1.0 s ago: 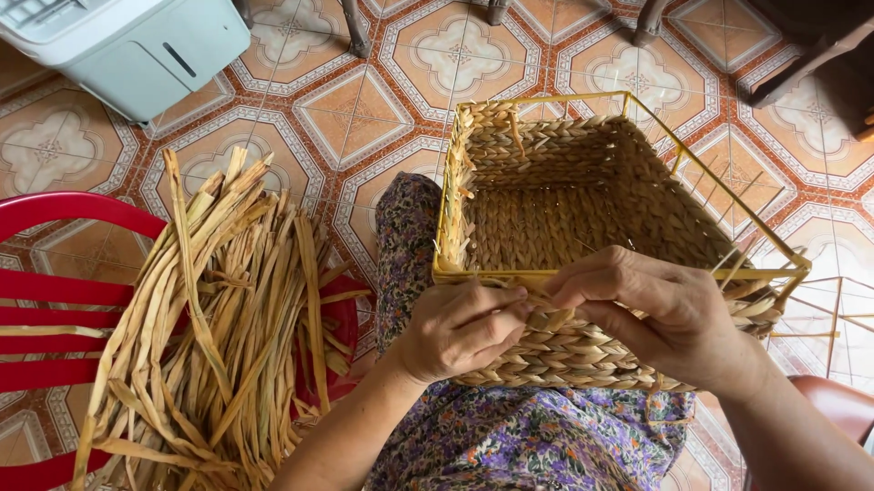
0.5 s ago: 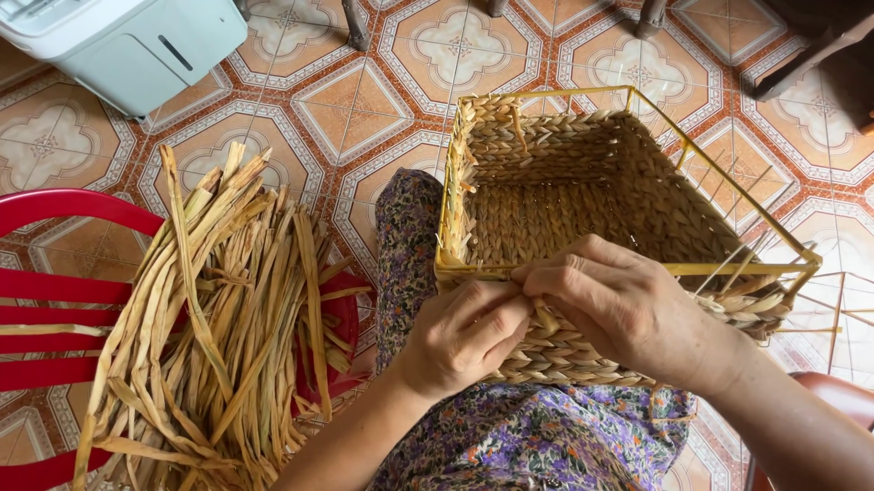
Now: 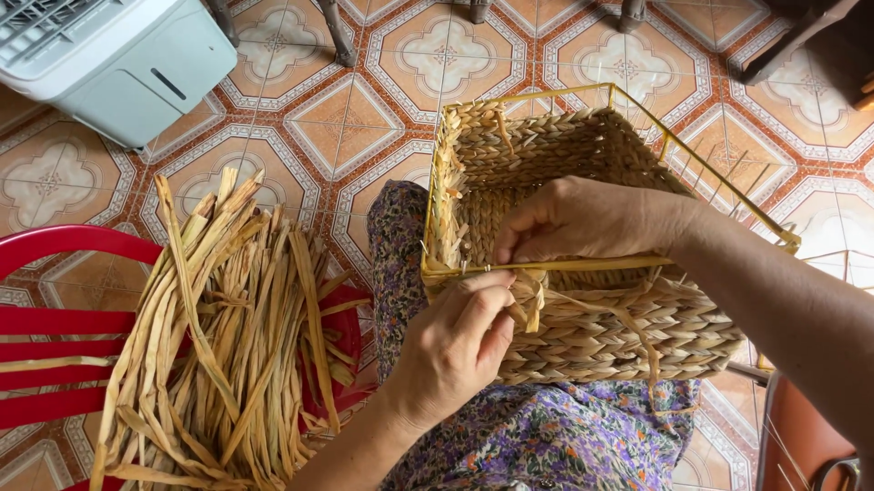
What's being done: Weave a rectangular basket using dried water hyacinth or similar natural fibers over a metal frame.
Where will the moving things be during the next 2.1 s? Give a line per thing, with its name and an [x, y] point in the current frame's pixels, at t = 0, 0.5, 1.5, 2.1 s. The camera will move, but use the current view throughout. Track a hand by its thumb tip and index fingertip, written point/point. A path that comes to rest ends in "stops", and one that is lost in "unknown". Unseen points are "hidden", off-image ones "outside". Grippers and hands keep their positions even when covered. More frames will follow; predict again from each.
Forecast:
dried water hyacinth weaving strand: [533, 292] [550, 294] [562, 272] [550, 276]
left hand: [514, 311]/[503, 297] [520, 286]/[518, 269] [529, 279]/[517, 254] [520, 275]/[508, 265]
right hand: [514, 262]/[493, 261] [560, 256]/[534, 235] [594, 298]/[599, 281] [568, 300]/[556, 286]

